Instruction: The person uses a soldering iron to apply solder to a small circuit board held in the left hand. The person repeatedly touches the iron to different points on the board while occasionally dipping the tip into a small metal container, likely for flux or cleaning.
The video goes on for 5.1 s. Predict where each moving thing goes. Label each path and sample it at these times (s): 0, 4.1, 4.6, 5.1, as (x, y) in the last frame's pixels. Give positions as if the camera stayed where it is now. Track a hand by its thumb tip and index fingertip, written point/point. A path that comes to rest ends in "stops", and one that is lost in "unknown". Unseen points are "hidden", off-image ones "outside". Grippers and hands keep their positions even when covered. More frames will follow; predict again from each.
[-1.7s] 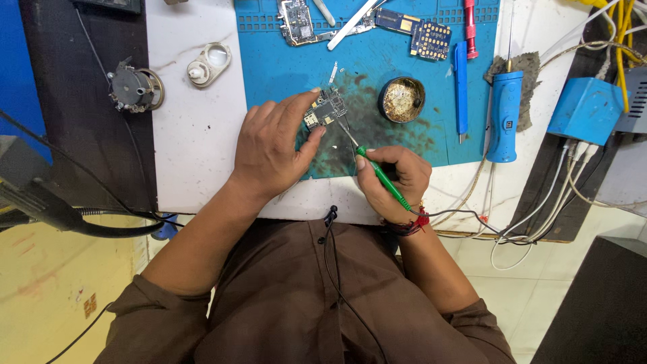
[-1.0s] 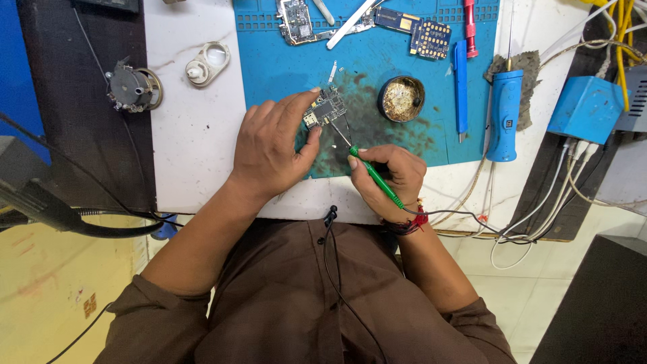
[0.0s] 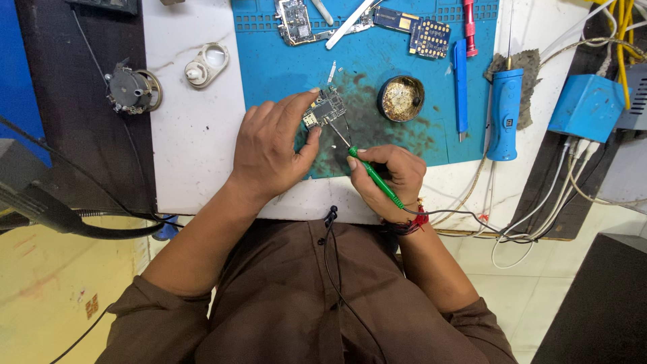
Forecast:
green-handled soldering iron: (367, 166) (387, 157) (368, 37) (389, 92)
left hand: (315, 132)/(313, 90) (218, 2)/outside (299, 152)/(288, 131) (313, 156)/(306, 141)
right hand: (355, 157)/(362, 155) (373, 152)/(373, 137) (302, 49)/(340, 8) unknown

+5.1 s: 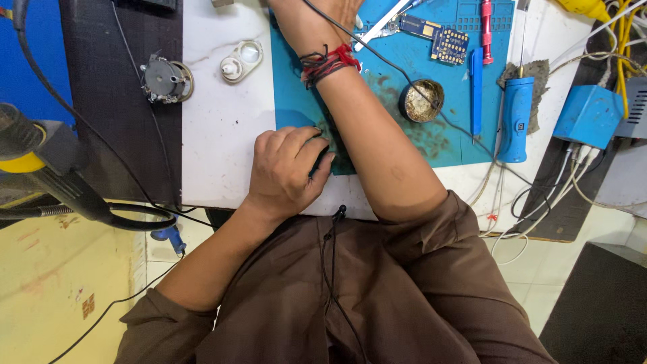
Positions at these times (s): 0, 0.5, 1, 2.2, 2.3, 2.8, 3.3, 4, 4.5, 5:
green-handled soldering iron: (408, 97) (422, 141) (433, 179) (395, 164) (392, 166) (386, 165) stops
left hand: (329, 157)/(323, 141) (330, 156)/(324, 140) (331, 157)/(325, 133) (333, 143)/(328, 107) (330, 141)/(326, 107) (338, 148)/(341, 126) stops

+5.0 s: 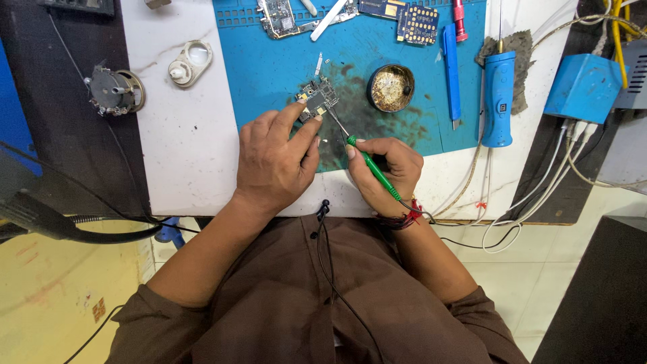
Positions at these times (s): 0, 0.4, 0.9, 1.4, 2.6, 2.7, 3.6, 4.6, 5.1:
green-handled soldering iron: (364, 155) (394, 154) (412, 139) (411, 139) (372, 153) stops
right hand: (353, 146)/(361, 144) (385, 140)/(394, 139) (402, 122)/(411, 123) (398, 126)/(406, 128) (361, 146)/(370, 145) stops

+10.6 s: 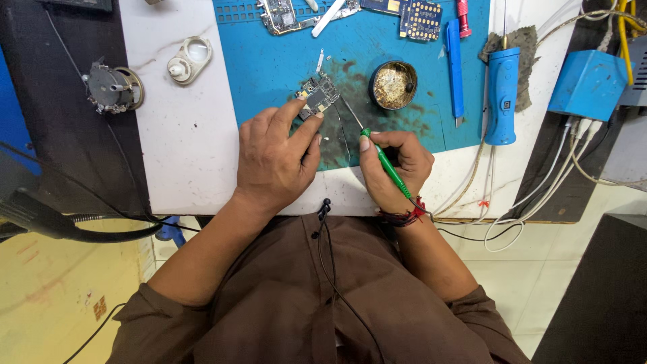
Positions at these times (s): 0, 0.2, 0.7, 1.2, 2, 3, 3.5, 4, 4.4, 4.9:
left hand: (316, 138)/(318, 116) (316, 139)/(317, 116) (315, 124)/(304, 85) (312, 124)/(303, 91) stops

